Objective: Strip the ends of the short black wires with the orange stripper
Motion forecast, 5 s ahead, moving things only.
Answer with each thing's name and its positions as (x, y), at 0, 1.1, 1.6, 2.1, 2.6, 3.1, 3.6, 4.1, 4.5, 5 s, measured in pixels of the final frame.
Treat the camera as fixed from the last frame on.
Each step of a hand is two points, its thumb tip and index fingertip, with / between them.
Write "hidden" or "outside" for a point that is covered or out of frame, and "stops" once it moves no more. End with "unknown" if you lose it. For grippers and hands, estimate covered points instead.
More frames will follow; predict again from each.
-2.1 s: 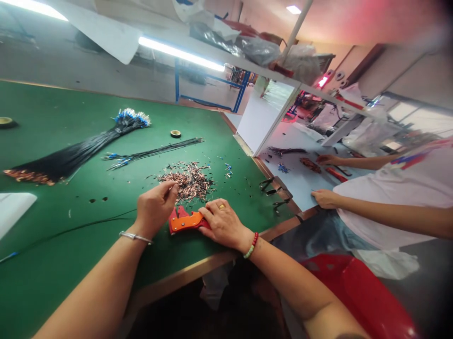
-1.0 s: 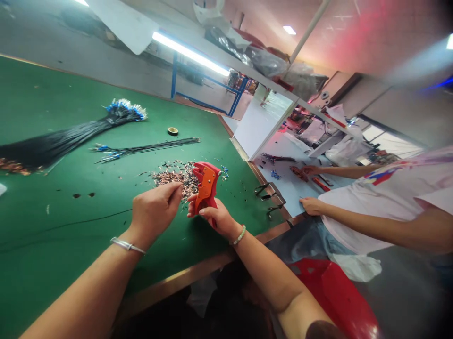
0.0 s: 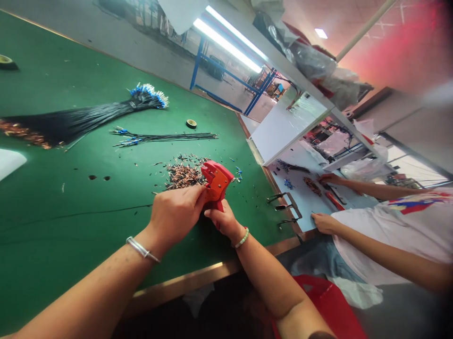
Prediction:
orange wire stripper: (217, 185) (230, 181) (233, 191) (232, 199) (231, 200) (236, 195) stops
single black wire with blue tip: (96, 213) (101, 213) (101, 217) (121, 214) (120, 214) (125, 209) (123, 210) (124, 198) stops
left hand: (205, 194)/(204, 192) (203, 191)/(204, 188) (195, 181)/(198, 179) (201, 188)/(202, 188) (201, 188)/(202, 187) (196, 186)/(200, 180) (200, 188)/(200, 189) (198, 187)/(201, 185) stops
right hand: (204, 213)/(202, 207) (225, 193)/(213, 191) (229, 209)/(213, 199) (230, 208)/(211, 209) (227, 206)/(213, 212) (230, 201)/(219, 205) (225, 204)/(217, 207) (237, 202)/(215, 206) (236, 201)/(216, 208) (230, 201)/(214, 204)

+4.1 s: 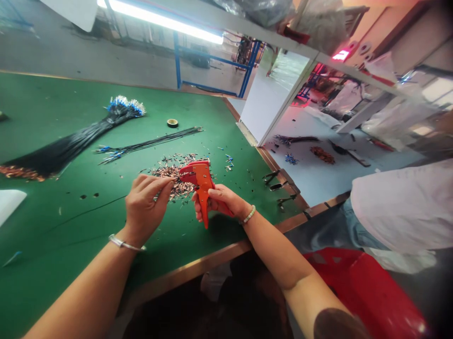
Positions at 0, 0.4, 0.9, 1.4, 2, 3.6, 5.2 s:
orange wire stripper: (203, 187) (205, 188) (205, 186) (206, 186) (214, 216) (218, 220) (221, 219)
single black wire with blue tip: (88, 211) (88, 210) (91, 208) (93, 209) (88, 209) (109, 206) hidden
left hand: (172, 185)/(175, 183) (173, 186)/(176, 183) (173, 186)/(176, 180) (174, 187)/(175, 187) (170, 183)/(170, 182) (182, 194)/(187, 190) unknown
right hand: (210, 191)/(195, 200) (209, 191)/(196, 202) (205, 192)/(195, 198) (202, 193)/(199, 197) (219, 228)/(219, 207) (210, 172)/(210, 184) (225, 230)/(232, 208)

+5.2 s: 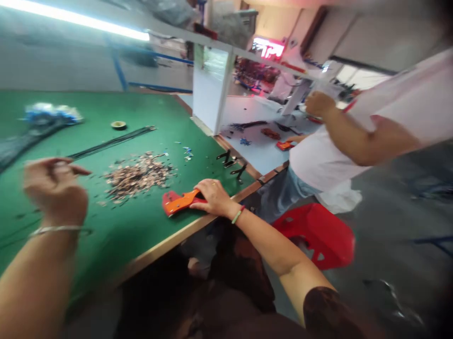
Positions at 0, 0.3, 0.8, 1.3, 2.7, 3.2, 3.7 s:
orange wire stripper: (185, 201) (192, 189) stops
single black wire with blue tip: hidden (25, 189) outside outside outside outside outside
pile of copper and insulation scraps: (138, 175) (138, 175) (138, 175) (138, 175) (149, 172) (153, 169) (150, 167)
right hand: (190, 209)/(195, 190) (197, 195)/(204, 181) (119, 281)/(103, 248) (66, 263)/(61, 227) (46, 209)/(71, 176) (49, 202)/(82, 174) (64, 207)/(79, 176)

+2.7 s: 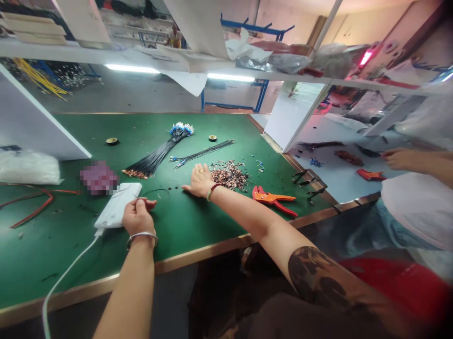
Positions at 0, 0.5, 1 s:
right hand: (179, 188)/(190, 170) (182, 184)/(195, 170) (191, 189)/(196, 171)

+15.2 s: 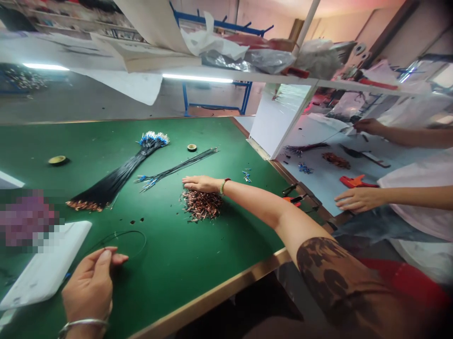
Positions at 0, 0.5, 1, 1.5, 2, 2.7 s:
single black wire with blue tip: (140, 233) (140, 234) (140, 236) (148, 230) stops
right hand: (184, 186)/(180, 183) (198, 167)/(193, 160) (185, 163)/(187, 167) (182, 164)/(185, 167) (186, 167)/(188, 169) (191, 170)/(190, 171)

